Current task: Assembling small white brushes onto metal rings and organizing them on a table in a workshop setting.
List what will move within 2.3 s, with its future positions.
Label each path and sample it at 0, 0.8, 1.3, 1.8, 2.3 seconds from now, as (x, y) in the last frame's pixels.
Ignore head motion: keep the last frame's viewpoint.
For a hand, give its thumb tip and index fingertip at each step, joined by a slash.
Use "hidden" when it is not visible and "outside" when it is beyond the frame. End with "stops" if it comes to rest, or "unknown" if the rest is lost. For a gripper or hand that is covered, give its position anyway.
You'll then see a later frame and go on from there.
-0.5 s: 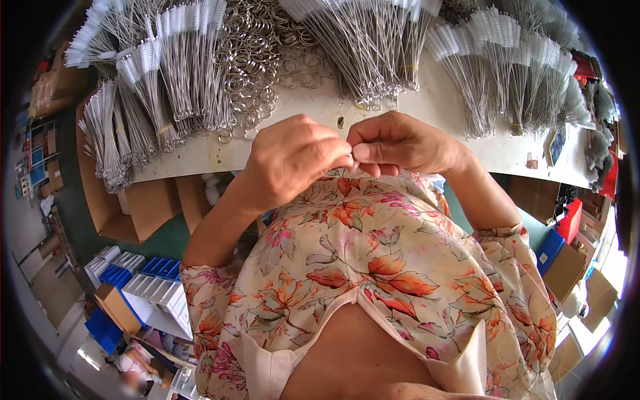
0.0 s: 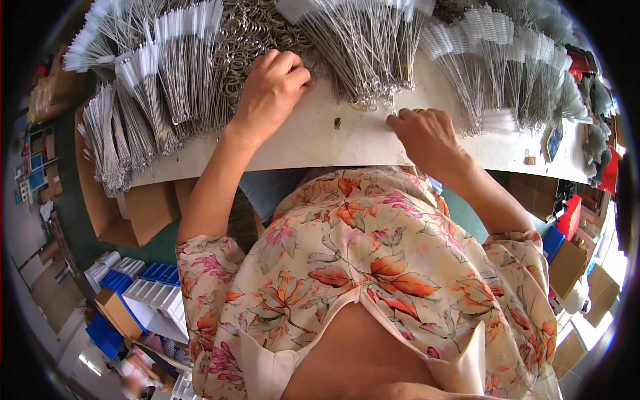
small bunch of white wire brushes: (455, 120) (390, 116) (356, 44) (331, 58) (400, 72)
metal ring: hidden (286, 67) (276, 35) (286, 52) (280, 95)
left hand: (300, 85)/(306, 76) (284, 75)/(280, 69) (266, 35)/(266, 33) (278, 44)/(280, 28) (269, 105)/(276, 72)
right hand: (403, 130)/(398, 129) (347, 107)/(343, 108) (320, 47)/(315, 58) (296, 68)/(294, 65) (306, 119)/(297, 113)

